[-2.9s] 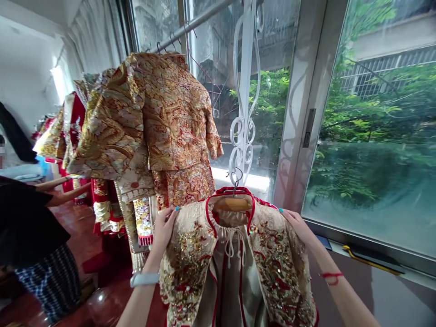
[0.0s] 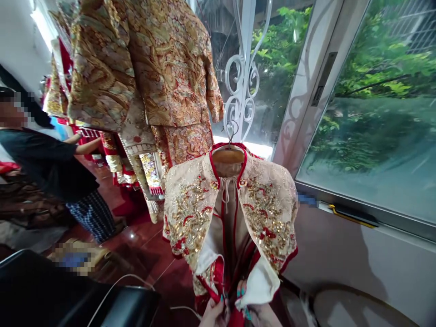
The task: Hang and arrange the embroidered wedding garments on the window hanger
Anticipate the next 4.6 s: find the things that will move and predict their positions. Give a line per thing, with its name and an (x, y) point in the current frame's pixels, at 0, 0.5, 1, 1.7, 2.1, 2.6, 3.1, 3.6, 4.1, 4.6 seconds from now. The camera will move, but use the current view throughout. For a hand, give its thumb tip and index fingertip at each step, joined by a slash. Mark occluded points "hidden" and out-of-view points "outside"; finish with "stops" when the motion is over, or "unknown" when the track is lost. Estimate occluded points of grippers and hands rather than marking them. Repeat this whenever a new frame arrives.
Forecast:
cream embroidered jacket with red trim: hidden (231, 222) (228, 221) (229, 220) (229, 218) stops

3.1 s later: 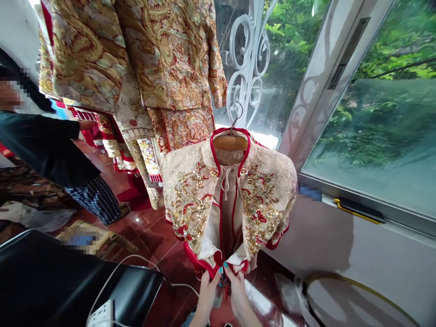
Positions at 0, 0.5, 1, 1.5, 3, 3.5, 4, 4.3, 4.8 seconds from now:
right hand: (226, 266)/(226, 266) (228, 265)/(227, 264) (226, 268)/(229, 263) (225, 271)/(227, 264) (224, 264)/(226, 262) (222, 264)/(222, 264) (228, 276)/(224, 276) (226, 275)/(224, 280) (224, 269)/(226, 275)

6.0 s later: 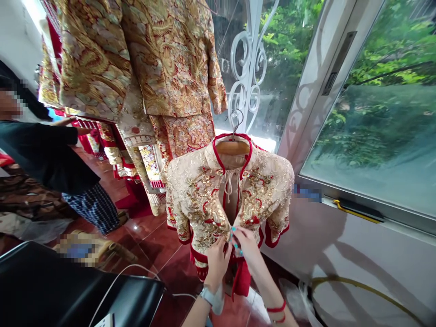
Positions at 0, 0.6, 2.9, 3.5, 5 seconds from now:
left hand: (227, 245)/(229, 241) (215, 235)/(215, 239) (153, 222)/(145, 221) (166, 159)/(170, 161) (193, 241)/(193, 243)
right hand: (230, 228)/(233, 239) (260, 160)/(258, 165) (288, 206)/(293, 201) (276, 152)/(274, 156) (255, 237)/(249, 238)

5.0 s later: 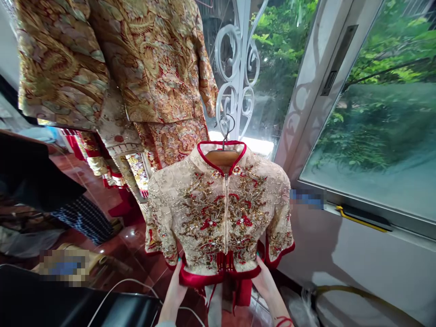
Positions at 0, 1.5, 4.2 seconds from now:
left hand: (185, 260)/(186, 261) (155, 174)/(160, 176) (176, 242)/(174, 236)
right hand: (254, 254)/(247, 254) (278, 170)/(275, 163) (307, 242)/(306, 238)

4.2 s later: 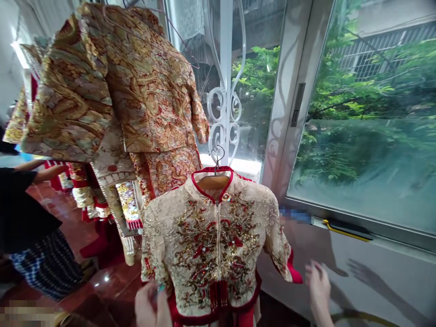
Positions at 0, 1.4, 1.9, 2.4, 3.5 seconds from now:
cream embroidered jacket with red trim: (217, 245) (222, 237) (223, 242) (217, 242) (222, 242)
left hand: (172, 274)/(171, 267) (274, 190)/(266, 187) (271, 185)/(264, 188) (273, 193)/(267, 190) unknown
right hand: (304, 261)/(303, 257) (287, 250)/(286, 249) unknown

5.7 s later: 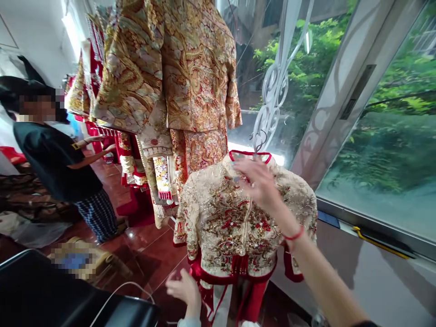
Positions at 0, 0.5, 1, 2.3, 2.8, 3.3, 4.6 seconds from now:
left hand: (184, 265)/(180, 265) (219, 160)/(217, 168) (194, 260)/(194, 263) (223, 252)/(231, 237) (198, 271)/(197, 273) unknown
right hand: (238, 178)/(231, 169) (286, 168)/(290, 180) (279, 266)/(280, 272) (253, 255)/(245, 240) (275, 280)/(271, 281) (289, 272)/(290, 273) (285, 195)/(297, 177)

